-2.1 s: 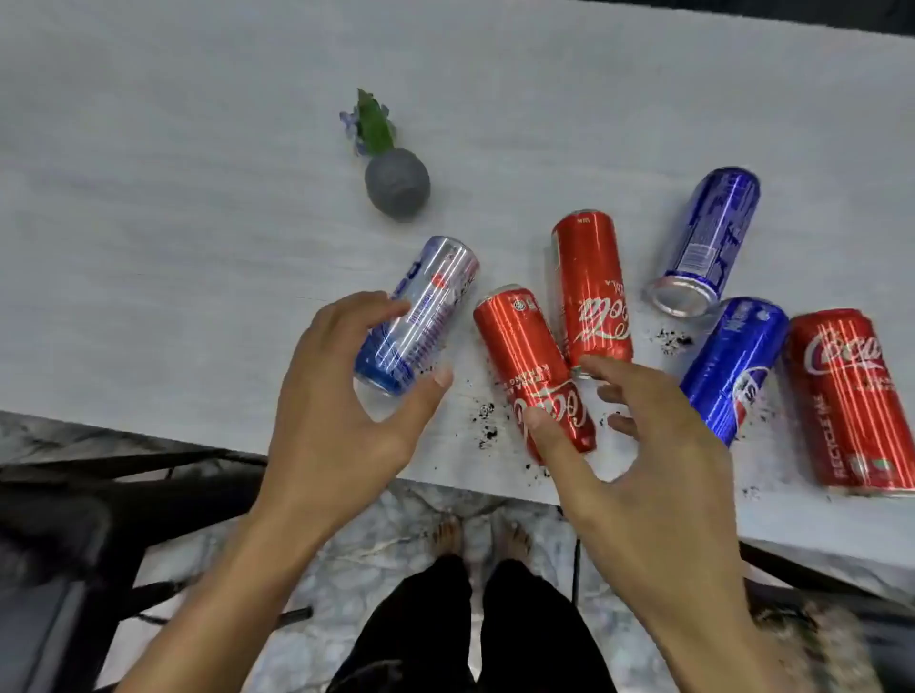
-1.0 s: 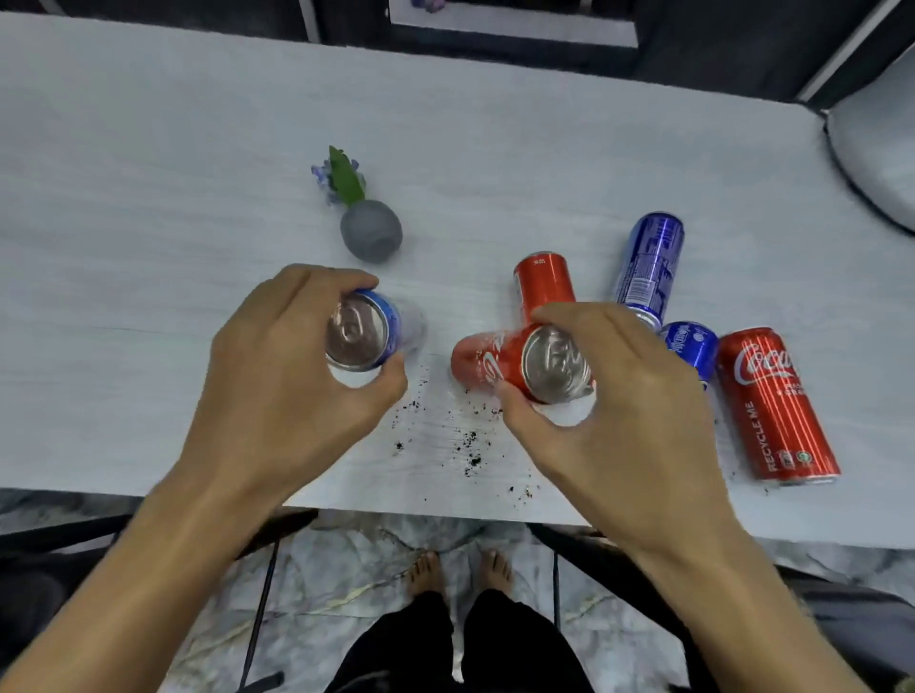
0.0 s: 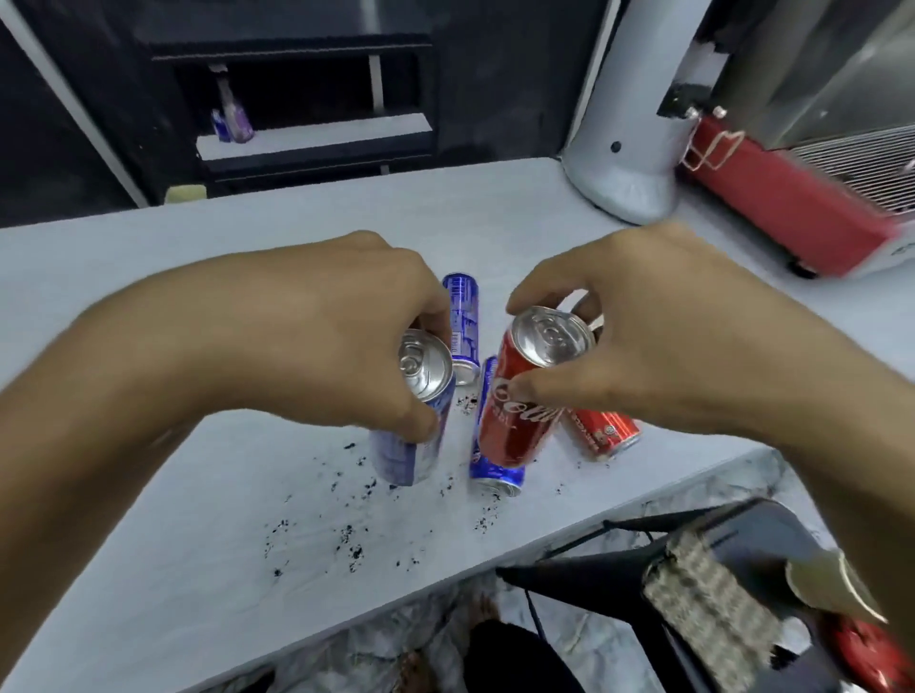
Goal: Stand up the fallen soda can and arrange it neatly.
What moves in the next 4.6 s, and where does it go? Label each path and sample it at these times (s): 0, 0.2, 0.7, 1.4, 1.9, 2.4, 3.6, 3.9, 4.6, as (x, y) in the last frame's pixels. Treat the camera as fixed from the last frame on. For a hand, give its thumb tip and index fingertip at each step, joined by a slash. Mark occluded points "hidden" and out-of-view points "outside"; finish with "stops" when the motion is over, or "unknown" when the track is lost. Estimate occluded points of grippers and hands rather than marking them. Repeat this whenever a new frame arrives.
blue and silver soda can: (415, 412) (527, 359) (694, 266) (694, 234) (691, 239) (684, 241) stops
red Coca-Cola can: (526, 389) (636, 331) (735, 252) (723, 231) (719, 232) (730, 223) stops
left hand: (461, 431)/(442, 357) (580, 363)/(548, 300) (738, 253)/(715, 225) (730, 221)/(729, 187) (731, 222)/(719, 193) (736, 205)/(726, 178) (553, 376)/(531, 322) (547, 440)/(521, 389) (502, 440)/(481, 401)
right hand: (517, 384)/(510, 321) (636, 317)/(627, 264) (744, 221)/(751, 189) (736, 199)/(744, 175) (736, 204)/(743, 176) (760, 206)/(772, 182) (615, 366)/(623, 316) (616, 396)/(625, 352) (561, 409)/(576, 368)

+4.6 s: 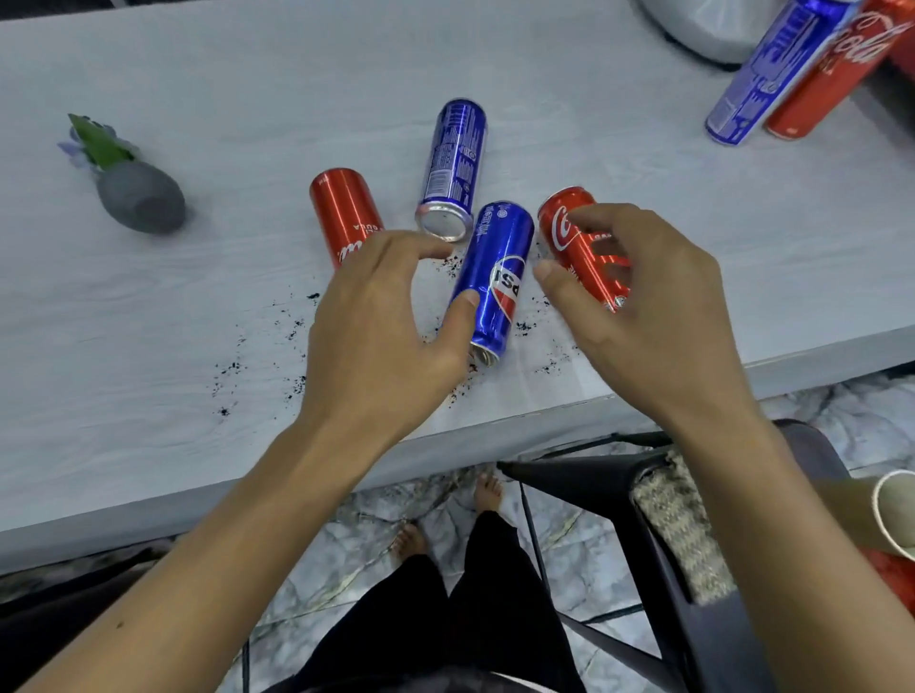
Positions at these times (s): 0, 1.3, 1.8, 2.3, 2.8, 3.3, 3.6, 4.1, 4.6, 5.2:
red Coca-Cola can: (347, 214) (345, 247) (339, 249) (432, 182) (664, 120) (811, 123) (809, 125) (790, 139) (815, 123) (830, 105)
blue Pepsi can: (493, 280) (512, 269) (518, 265) (574, 159) (792, 118) (904, 119) (901, 118) (875, 130) (894, 110) (908, 102)
left hand: (466, 292)/(446, 244) (370, 285)/(328, 238) (357, 232)/(355, 186) (516, 126)/(496, 83) (824, 45)/(784, 4) outside outside outside/(913, 35) outside (742, 126)/(737, 71)
right hand: (544, 257)/(577, 210) (485, 315)/(528, 267) (458, 203)/(492, 177) (534, 36)/(562, 12) outside outside outside outside outside (829, 141)/(852, 99)

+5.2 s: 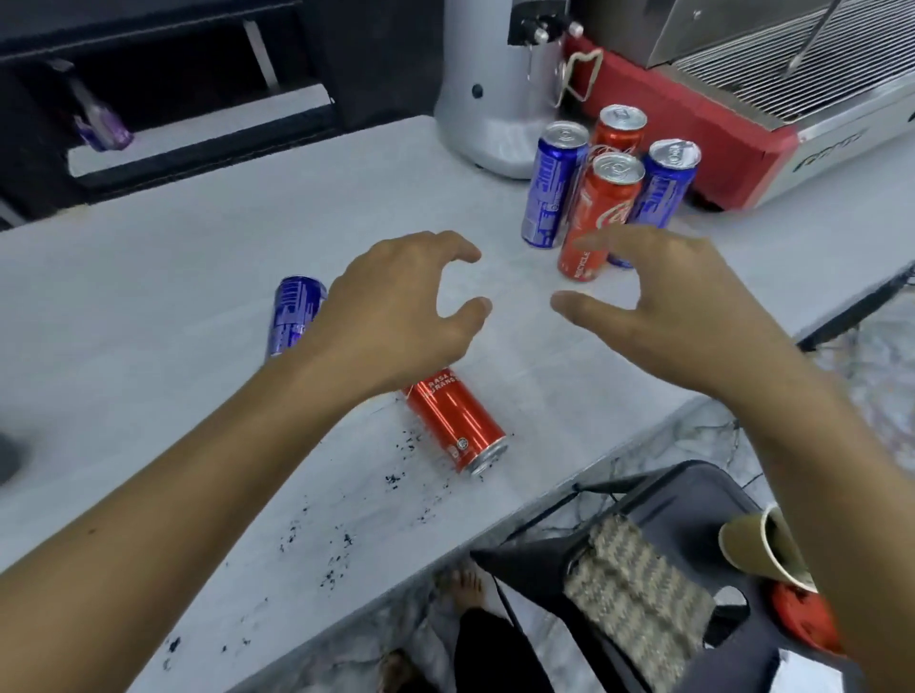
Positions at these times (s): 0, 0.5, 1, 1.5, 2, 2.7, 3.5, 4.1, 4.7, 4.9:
blue and silver soda can: (295, 312) (295, 312) (295, 312) (291, 339) (324, 348) (587, 290) (650, 264) (639, 275) stops
red Coca-Cola can: (455, 417) (455, 417) (455, 417) (438, 409) (459, 374) (694, 275) (728, 224) (722, 230) (718, 238) (718, 238)
left hand: (493, 292)/(482, 242) (359, 397)/(340, 339) (325, 328)/(281, 305) (321, 351)/(263, 312) (342, 357)/(289, 307) (628, 318)/(573, 249) (692, 271)/(643, 217) (681, 280)/(628, 228) (643, 331)/(611, 284) (605, 357)/(592, 308)
right hand: (563, 292)/(578, 244) (410, 413)/(446, 343) (396, 398)/(450, 347) (395, 413)/(440, 366) (427, 383)/(471, 335) (660, 288)/(732, 249) (691, 239)/(752, 216) (683, 250)/(743, 226) (696, 316)/(726, 290) (664, 361)/(690, 323)

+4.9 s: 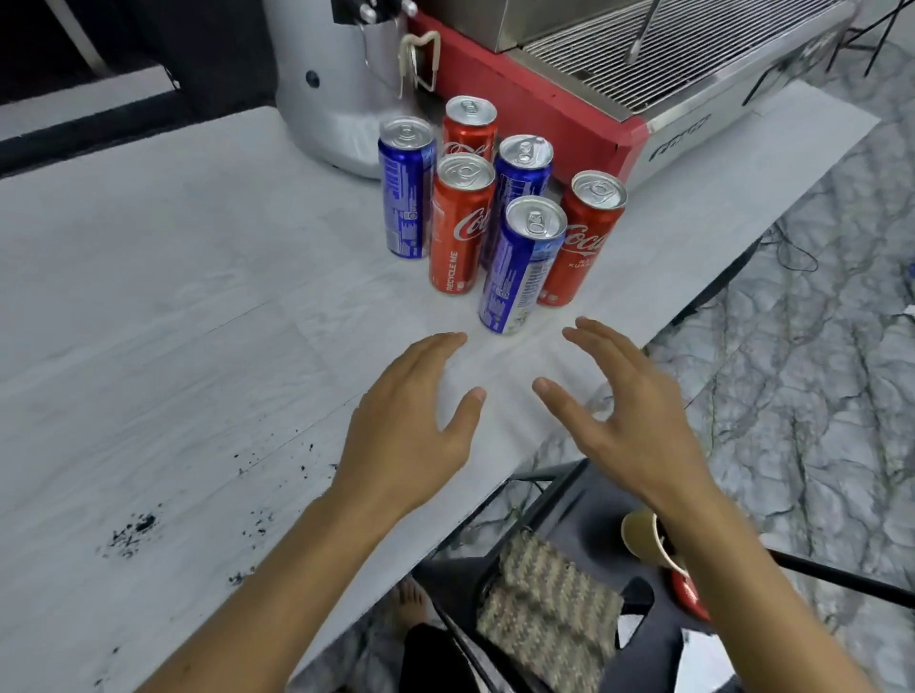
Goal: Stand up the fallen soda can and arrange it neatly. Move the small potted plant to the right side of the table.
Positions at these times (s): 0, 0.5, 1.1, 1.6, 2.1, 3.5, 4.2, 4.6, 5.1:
small potted plant: outside outside outside outside outside outside (319, 277) (349, 249) (351, 255)
left hand: (477, 388)/(460, 331) (273, 535)/(257, 457) outside outside outside outside (169, 383)/(166, 313) (260, 324)/(250, 268) (279, 347)/(265, 281)
right hand: (537, 384)/(563, 334) (328, 550)/(354, 458) outside outside outside outside (264, 311)/(309, 264) (304, 269)/(346, 232) (307, 272)/(348, 241)

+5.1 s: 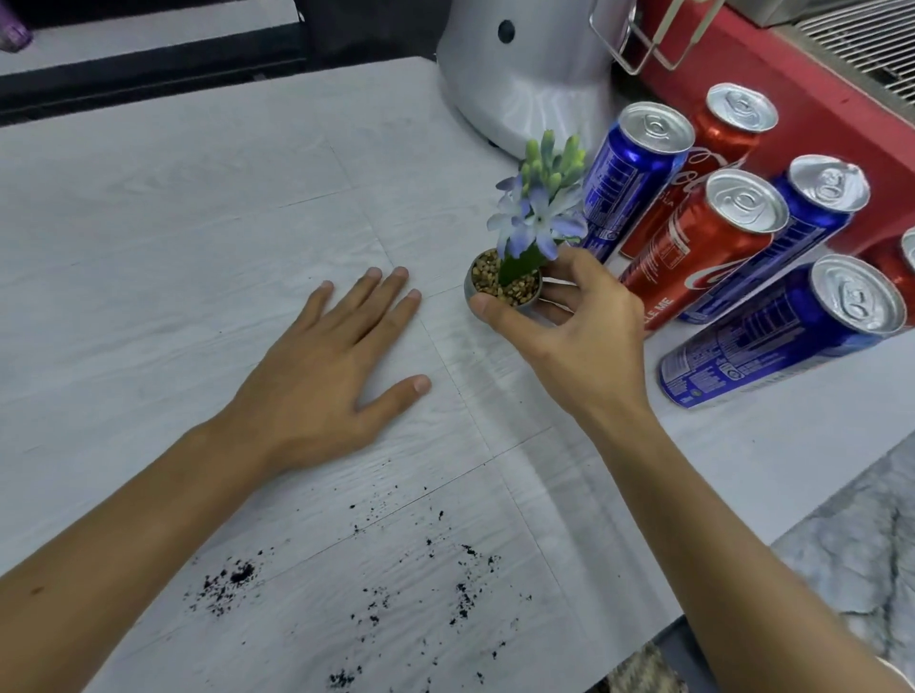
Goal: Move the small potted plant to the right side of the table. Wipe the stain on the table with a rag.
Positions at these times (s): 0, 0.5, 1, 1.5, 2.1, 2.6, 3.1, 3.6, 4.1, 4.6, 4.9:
striped woven rag: (640, 674) (640, 674) (640, 674) (640, 674) (640, 674) (611, 690) (601, 688) outside outside (604, 635) (524, 470)
left hand: (425, 375)/(414, 282) (425, 374)/(414, 282) (429, 359)/(419, 282) (505, 586)/(510, 453) outside outside/(642, 676) outside/(631, 690) outside outside outside (514, 522)/(535, 500)
right hand: (479, 289)/(527, 252) (481, 293)/(528, 257) (518, 345)/(561, 287) (557, 602)/(583, 490) outside outside outside outside outside outside (690, 580)/(700, 516)

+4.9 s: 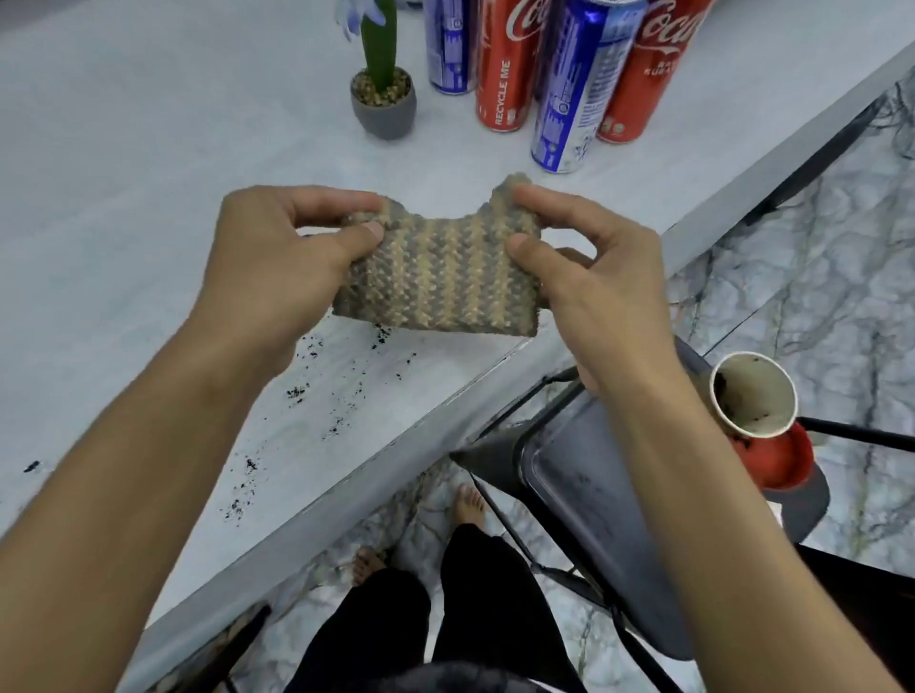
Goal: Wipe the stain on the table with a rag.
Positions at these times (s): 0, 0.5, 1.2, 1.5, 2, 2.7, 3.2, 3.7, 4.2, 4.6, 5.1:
striped woven rag: (440, 267) (452, 311) (475, 306) (485, 291) (349, 276) (446, 379) (431, 276) (294, 337) (387, 433) (459, 325) (278, 340)
left hand: (377, 227)/(387, 203) (373, 267)/(363, 240) (185, 194)/(190, 140) (195, 215)/(217, 165) (187, 207)/(213, 160) (193, 213)/(217, 165) (149, 224)/(178, 177) (146, 225)/(176, 175) (147, 228)/(175, 176) (93, 264)/(133, 209) (89, 288)/(124, 230)
right hand: (518, 245)/(518, 194) (509, 294)/(520, 253) (389, 278)/(446, 221) (386, 256)/(440, 204) (232, 253)/(273, 196) (344, 361)/(416, 307) (323, 241)/(372, 191) (157, 325)/(198, 261) (246, 418)/(300, 341) (324, 308)/(411, 261) (109, 346)/(169, 277)

